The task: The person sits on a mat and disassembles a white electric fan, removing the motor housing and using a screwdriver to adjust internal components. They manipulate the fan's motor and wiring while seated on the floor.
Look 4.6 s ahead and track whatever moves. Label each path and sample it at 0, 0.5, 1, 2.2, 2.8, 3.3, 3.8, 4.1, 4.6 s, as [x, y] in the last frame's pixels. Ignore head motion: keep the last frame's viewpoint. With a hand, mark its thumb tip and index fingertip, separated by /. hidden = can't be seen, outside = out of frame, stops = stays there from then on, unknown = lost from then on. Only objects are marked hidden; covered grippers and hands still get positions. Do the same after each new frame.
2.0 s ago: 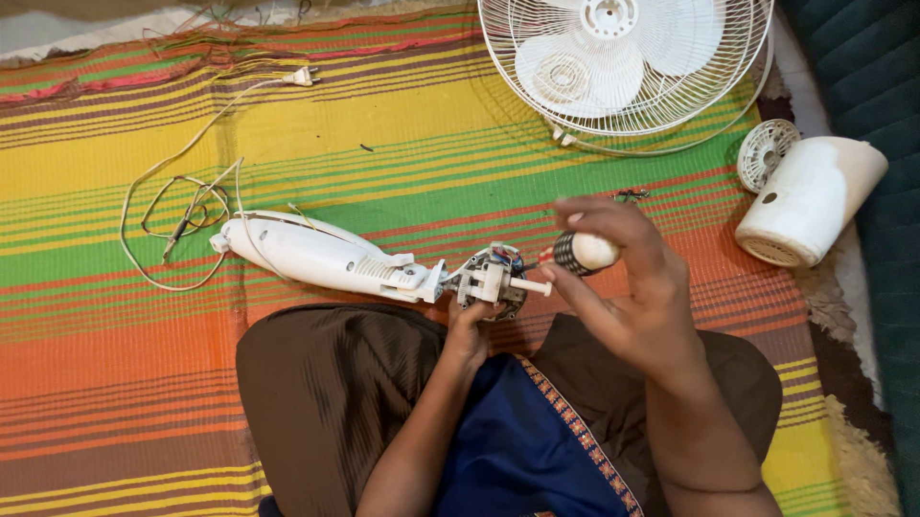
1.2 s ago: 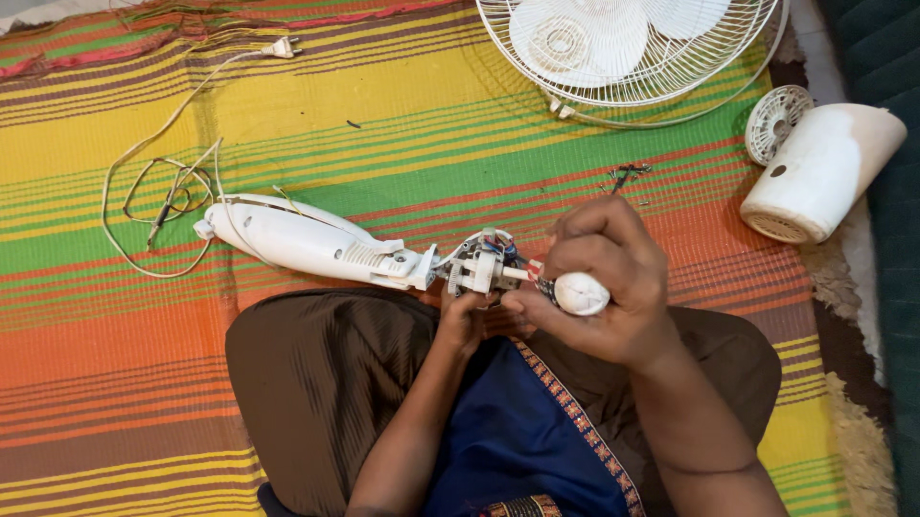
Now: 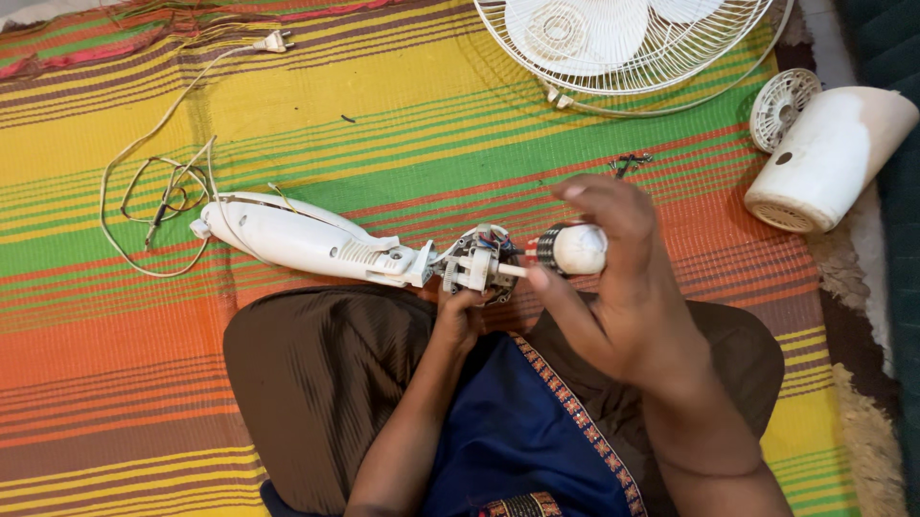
red and white flag-patterned screwdriver: [553, 250] [582, 238] [651, 240] [597, 243] stops
left hand: [481, 294]/[479, 259] [482, 297]/[482, 260] [484, 302]/[481, 265] [479, 303]/[478, 270] [486, 283]/[489, 253] stops
right hand: [530, 275]/[572, 206] [550, 232]/[631, 198] [684, 205]/[736, 183] [533, 232]/[546, 204] [530, 263]/[512, 238] [539, 267]/[530, 241] [531, 257]/[526, 243] stops

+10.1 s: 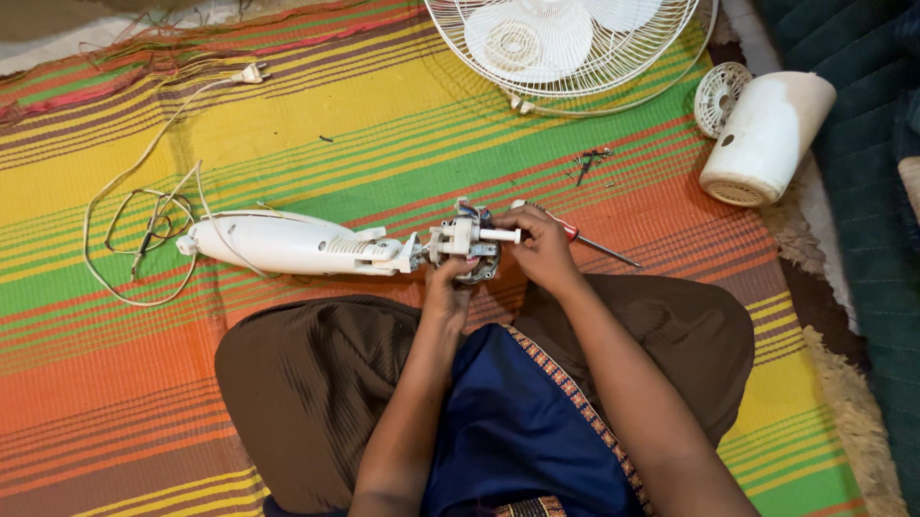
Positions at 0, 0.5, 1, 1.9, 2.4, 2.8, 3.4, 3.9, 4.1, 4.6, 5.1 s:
red and white flag-patterned screwdriver: [572, 231] [572, 231] [572, 231] [572, 231] [572, 231] [572, 231] [572, 231] [572, 231] [572, 231] [576, 236] [555, 205]
left hand: [468, 261]/[470, 238] [469, 251]/[472, 234] [471, 247]/[475, 232] [471, 248]/[475, 233] [472, 248]/[475, 233] [471, 251]/[475, 235] [471, 255]/[474, 240] [471, 253]/[473, 238] [470, 255]/[473, 239] [472, 278]/[470, 250] [453, 294]/[449, 266]
right hand: [511, 243]/[494, 223] [510, 227]/[495, 208] [509, 226]/[496, 209] [505, 224]/[498, 211] [504, 224]/[499, 213] [505, 226]/[497, 215] [500, 231]/[495, 220] [501, 229]/[496, 218] [498, 229]/[494, 217] [533, 238]/[524, 200] [534, 199]/[532, 159]

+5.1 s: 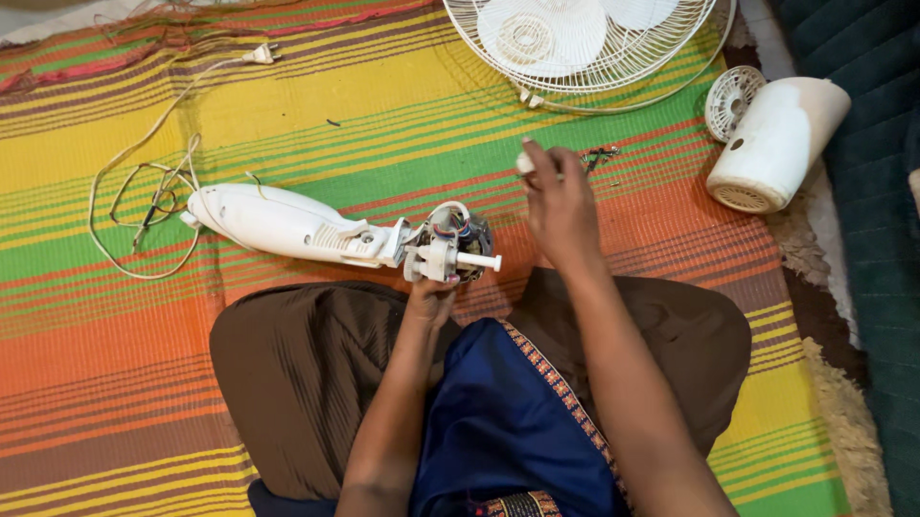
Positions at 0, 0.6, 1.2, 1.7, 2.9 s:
red and white flag-patterned screwdriver: [552, 198] [559, 242] [547, 246] [540, 248] [493, 307]
left hand: [447, 282]/[445, 254] [454, 276]/[452, 244] [459, 277]/[457, 249] [459, 277]/[456, 248] [467, 279]/[457, 245]
right hand: [529, 191]/[528, 150] [563, 270]/[627, 232] [555, 275]/[607, 235] [542, 273]/[588, 247] [483, 351]/[506, 326]

